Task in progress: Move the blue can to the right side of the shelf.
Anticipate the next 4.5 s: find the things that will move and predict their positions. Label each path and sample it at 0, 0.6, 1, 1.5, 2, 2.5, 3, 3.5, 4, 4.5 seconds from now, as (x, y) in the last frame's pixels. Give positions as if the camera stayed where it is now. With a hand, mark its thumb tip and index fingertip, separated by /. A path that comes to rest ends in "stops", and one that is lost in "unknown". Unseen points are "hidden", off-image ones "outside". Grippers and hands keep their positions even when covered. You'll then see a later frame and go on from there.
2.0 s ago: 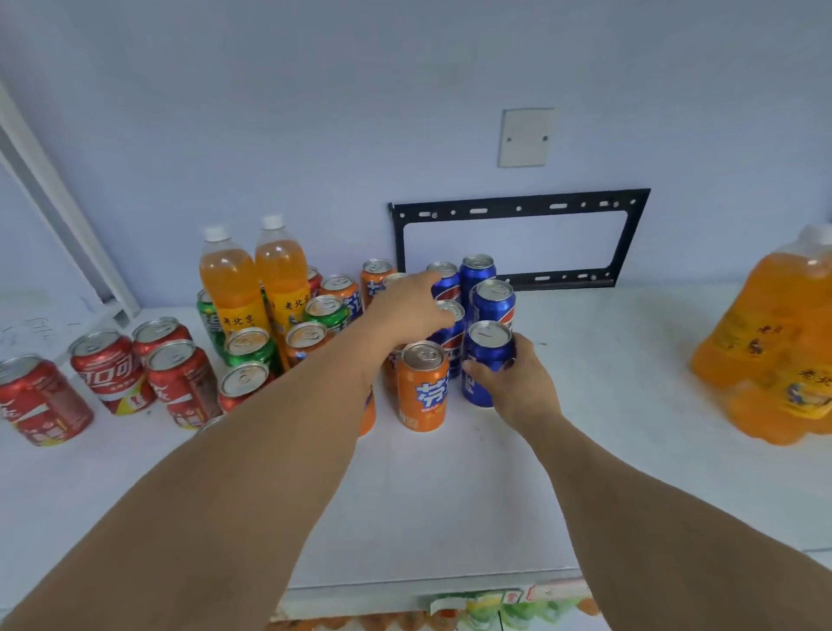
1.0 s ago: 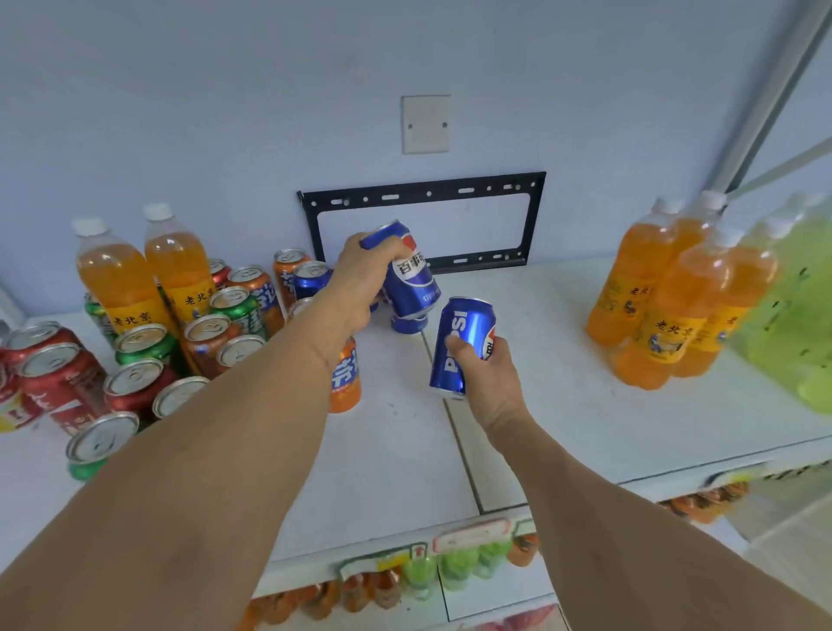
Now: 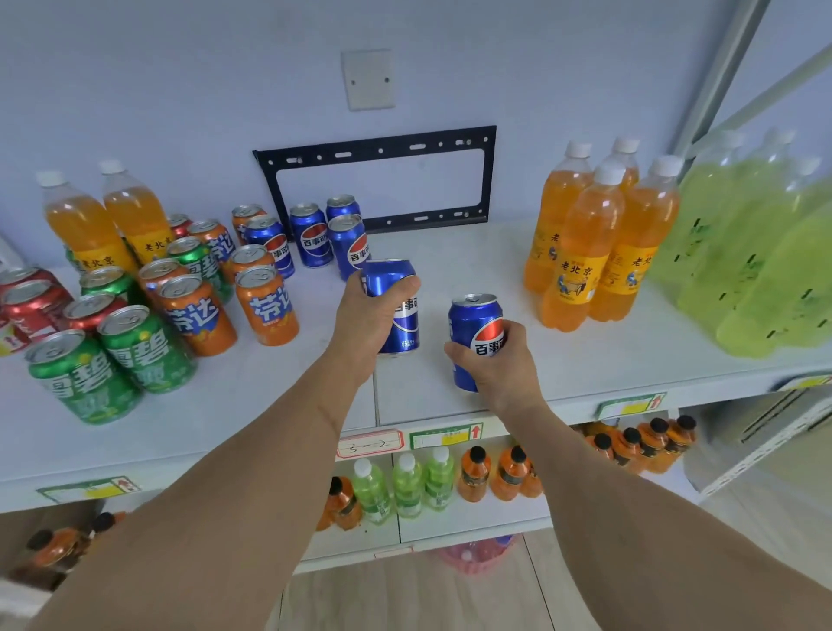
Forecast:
blue Pepsi can: (391, 306) (392, 327) (407, 348) stops
blue Pepsi can: (348, 246) (348, 246) (348, 246) (348, 246) (348, 246) (348, 241) (344, 252) (367, 263) (372, 273) (370, 279)
blue Pepsi can: (342, 208) (342, 208) (342, 208) (342, 208) (342, 208) (342, 208) (342, 212) (402, 210) (436, 256) (447, 278)
left hand: (416, 281)/(390, 272) (415, 310)/(394, 294) (431, 348)/(406, 316) (433, 344)/(378, 310) (344, 251)/(336, 244) (374, 245)/(337, 225) (366, 247)/(334, 234) (375, 248)/(363, 239) (384, 254)/(368, 239) (386, 265)/(364, 245)
right hand: (446, 344)/(484, 323) (441, 353)/(483, 323) (477, 402)/(485, 400) (458, 378)/(466, 373) (391, 231)/(400, 241) (355, 193)/(377, 197) (329, 222)/(342, 214) (395, 193)/(405, 193) (427, 242)/(435, 231) (440, 278)/(446, 249)

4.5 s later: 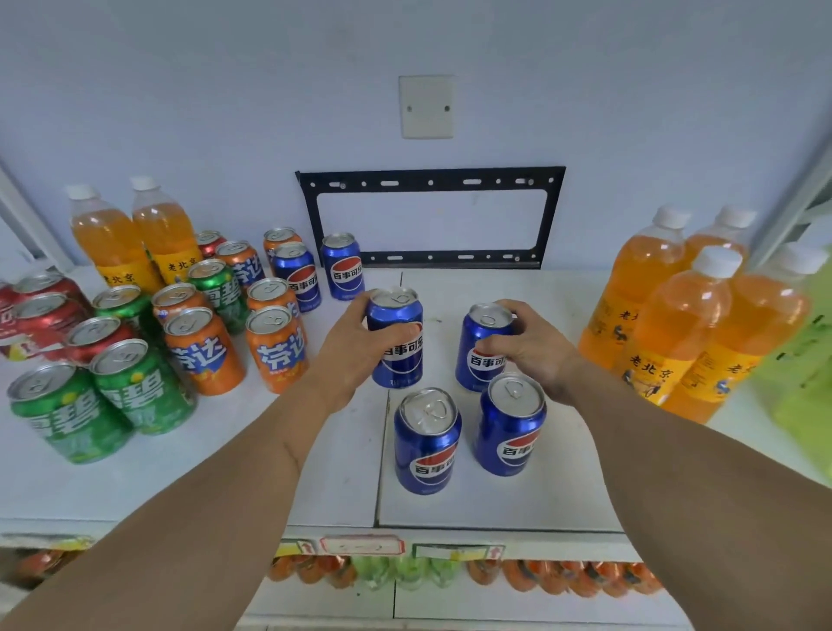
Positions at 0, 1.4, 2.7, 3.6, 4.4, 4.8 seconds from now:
blue Pepsi can: (395, 337) (426, 353) stops
blue Pepsi can: (295, 276) hidden (320, 250) (399, 284) (426, 292) (425, 292)
blue Pepsi can: (342, 265) (342, 265) (400, 256) (469, 290) stops
left hand: (414, 326)/(393, 297) (336, 261)/(322, 258) (335, 240)/(315, 227) (415, 282)/(401, 259) (445, 308)/(432, 277) (445, 302)/(428, 277)
right hand: (477, 347)/(489, 310) (417, 268)/(425, 272) (385, 238)/(406, 239) (456, 298)/(473, 264) (471, 282)/(497, 285) (472, 290)/(491, 300)

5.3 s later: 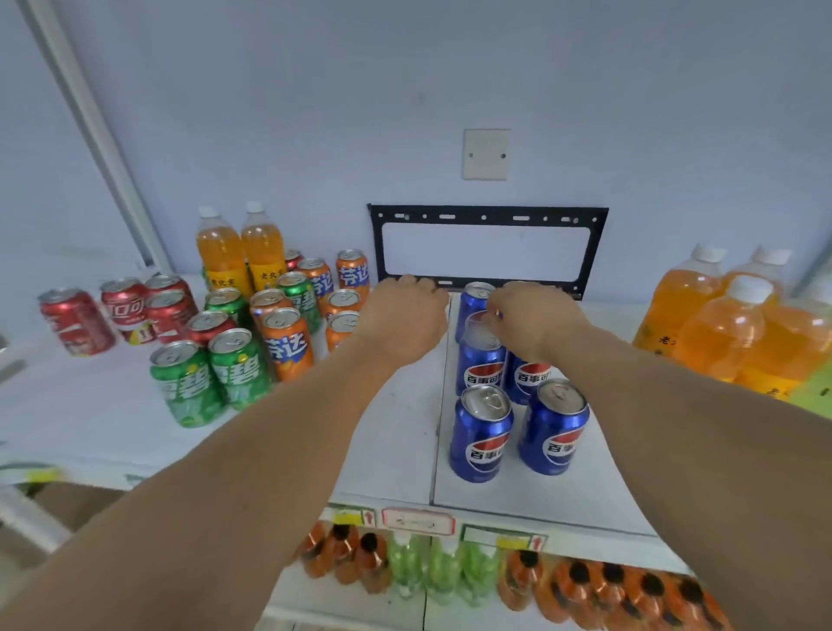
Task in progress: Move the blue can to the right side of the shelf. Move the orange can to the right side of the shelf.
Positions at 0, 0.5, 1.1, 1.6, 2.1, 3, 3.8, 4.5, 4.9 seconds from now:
orange Fanta can: (343, 330) (343, 330) (343, 330) (343, 330) (345, 350) (328, 435) (365, 421) stops
orange Fanta can: (287, 343) (287, 343) (287, 343) (287, 343) (288, 350) (199, 416) (246, 440) (277, 430) (298, 418)
left hand: (441, 304)/(431, 297) (343, 373)/(332, 358) (213, 398)/(218, 387) (277, 342)/(261, 298) (305, 339)/(279, 317) (220, 407)/(222, 365) (259, 407)/(257, 394) (296, 422)/(287, 385) (313, 428)/(312, 380)
right hand: (489, 308)/(502, 322) (406, 367)/(422, 364) (300, 399)/(321, 391) (326, 355)/(366, 312) (323, 347)/(368, 322) (292, 418)/(361, 387) (338, 410)/(387, 385) (365, 487)/(392, 479) (363, 506)/(373, 478)

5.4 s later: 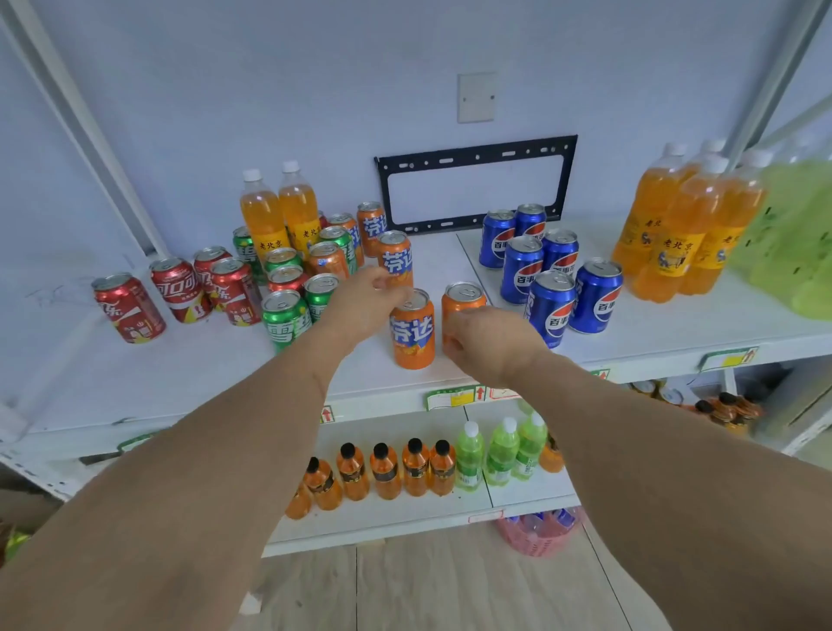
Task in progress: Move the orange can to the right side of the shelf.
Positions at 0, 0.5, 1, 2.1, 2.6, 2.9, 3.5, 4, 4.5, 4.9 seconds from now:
orange Fanta can: (394, 259) (394, 259) (394, 263) (439, 253) (444, 278) (443, 279) (446, 277) (448, 286) stops
orange Fanta can: (326, 260) (330, 266) (334, 272) (372, 258) (378, 271) (385, 276) (402, 285) stops
left hand: (412, 284)/(393, 274) (359, 242)/(343, 240) (345, 258)/(318, 249) (390, 222)/(371, 217) (390, 241)/(378, 232) (400, 254)/(387, 241) (424, 265)/(395, 269) (416, 242)/(387, 250) (350, 203)/(334, 208) (358, 217)/(343, 209)
right hand: (449, 333)/(457, 335) (408, 240)/(421, 216) (380, 262)/(399, 239) (426, 242)/(441, 226) (431, 278)/(442, 253) (435, 278)/(444, 251) (447, 263)/(462, 245) (443, 245)/(455, 235) (388, 203)/(400, 204) (369, 223)/(378, 192)

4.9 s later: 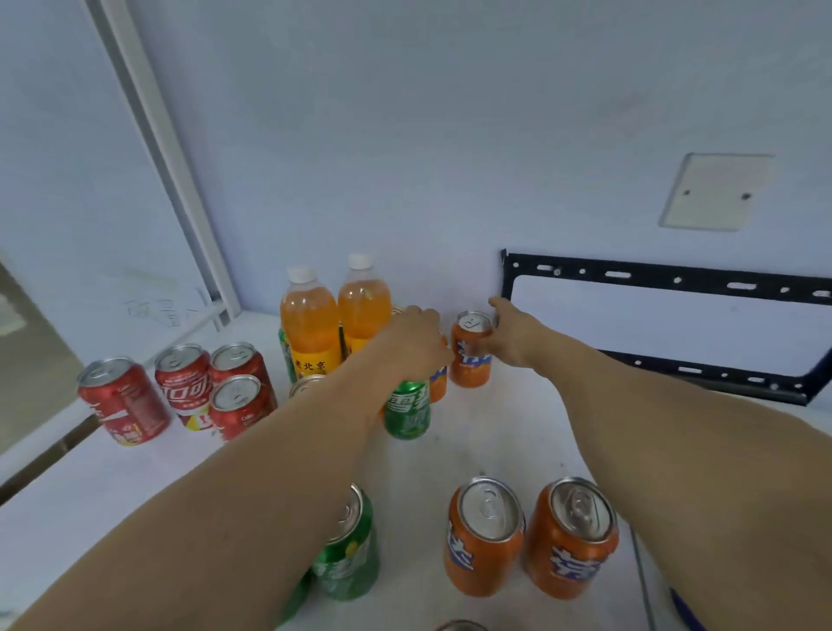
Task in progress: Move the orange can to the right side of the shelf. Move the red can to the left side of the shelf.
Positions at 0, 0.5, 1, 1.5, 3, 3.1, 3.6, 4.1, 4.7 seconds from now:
orange Fanta can: (471, 349) (483, 352) (558, 349) (554, 412) (560, 417) stops
orange Fanta can: (434, 372) (438, 367) (473, 325) (480, 391) (495, 413) stops
left hand: (449, 347)/(433, 322) (450, 364)/(424, 327) (491, 313)/(467, 286) (503, 383)/(491, 347) (501, 400)/(485, 362) (489, 383)/(474, 366) (324, 418)/(328, 400) (130, 405)/(140, 389) (121, 384)/(93, 337)
right hand: (466, 350)/(495, 298) (471, 351)/(495, 329) (550, 331)/(567, 327) (541, 399)/(566, 379) (574, 447)/(586, 442) (580, 432)/(593, 430) (394, 424)/(406, 415) (175, 412)/(208, 406) (144, 380)/(182, 323)

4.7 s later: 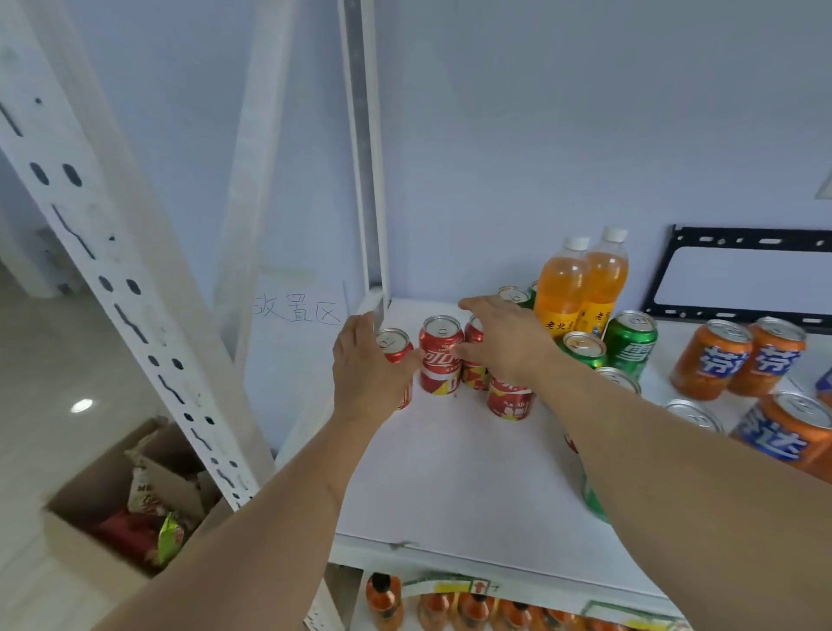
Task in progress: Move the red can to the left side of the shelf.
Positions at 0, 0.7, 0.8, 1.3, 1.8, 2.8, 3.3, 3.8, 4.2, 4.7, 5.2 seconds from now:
red Coca-Cola can: (395, 363) (387, 369) (385, 365) (388, 330) (400, 327) (391, 323) stops
red Coca-Cola can: (441, 354) (436, 353) (436, 350) (446, 333) (453, 335) (439, 334) (446, 335) stops
red Coca-Cola can: (510, 394) (510, 394) (510, 394) (510, 394) (510, 394) (510, 394) (510, 394) (515, 376) (503, 382) (421, 378) (402, 378)
red Coca-Cola can: (474, 362) (474, 362) (474, 362) (474, 362) (474, 362) (474, 362) (474, 362) (474, 362) (474, 362) (499, 341) (500, 360)
left hand: (417, 350)/(369, 313) (412, 364)/(384, 335) (409, 358)/(382, 331) (413, 321)/(383, 300) (422, 324)/(393, 302) (405, 352)/(396, 349) (427, 352)/(420, 351) (531, 380)/(492, 345) (537, 391)/(506, 353) (444, 362)/(414, 339) (429, 358)/(406, 342)
right hand: (450, 343)/(460, 294) (425, 354)/(449, 314) (425, 347)/(451, 310) (434, 335)/(455, 299) (442, 334)/(468, 304) (428, 333)/(460, 307) (468, 312)/(487, 284) (543, 317)/(560, 304) (518, 305)/(541, 311) (477, 329)/(531, 322) (477, 351)/(521, 331)

